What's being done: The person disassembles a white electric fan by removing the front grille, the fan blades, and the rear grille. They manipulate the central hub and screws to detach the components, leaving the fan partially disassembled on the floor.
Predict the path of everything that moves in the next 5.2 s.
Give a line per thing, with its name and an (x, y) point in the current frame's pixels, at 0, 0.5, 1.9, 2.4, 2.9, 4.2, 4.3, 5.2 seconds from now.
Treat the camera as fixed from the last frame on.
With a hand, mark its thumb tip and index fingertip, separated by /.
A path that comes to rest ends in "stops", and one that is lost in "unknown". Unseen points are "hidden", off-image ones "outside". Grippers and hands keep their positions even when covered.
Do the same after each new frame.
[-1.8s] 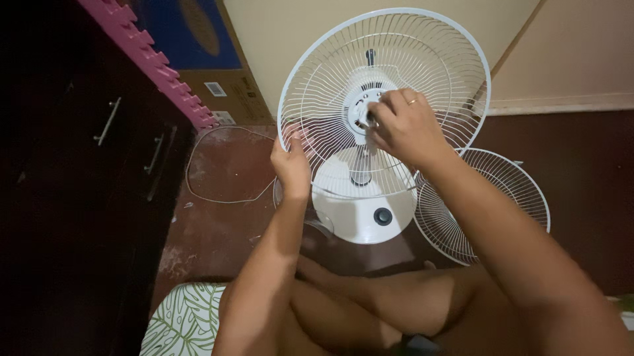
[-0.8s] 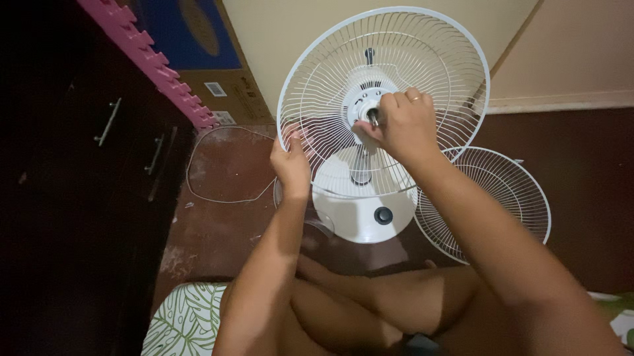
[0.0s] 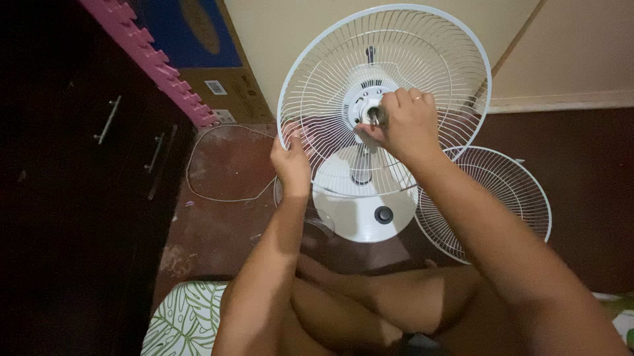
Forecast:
right hand: (361, 134)/(388, 114) (371, 136)/(359, 107) (356, 129)/(388, 123) (362, 129)/(388, 113) (362, 136)/(374, 99) (354, 120)/(386, 116) (353, 121)/(388, 121) (352, 118)/(385, 114)

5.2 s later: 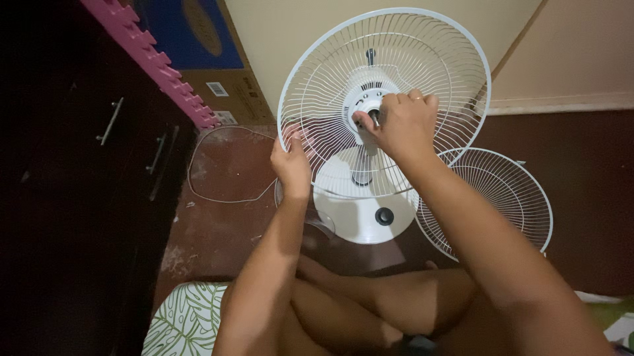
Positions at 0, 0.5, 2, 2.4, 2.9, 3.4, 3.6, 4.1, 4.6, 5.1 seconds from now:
right hand: (353, 119)/(387, 115) (375, 135)/(362, 106) (358, 126)/(386, 111) (372, 139)/(370, 105) (356, 123)/(385, 114) (376, 131)/(368, 106) (370, 129)/(379, 112) (359, 130)/(389, 110) (379, 123)/(367, 106) (360, 132)/(387, 107)

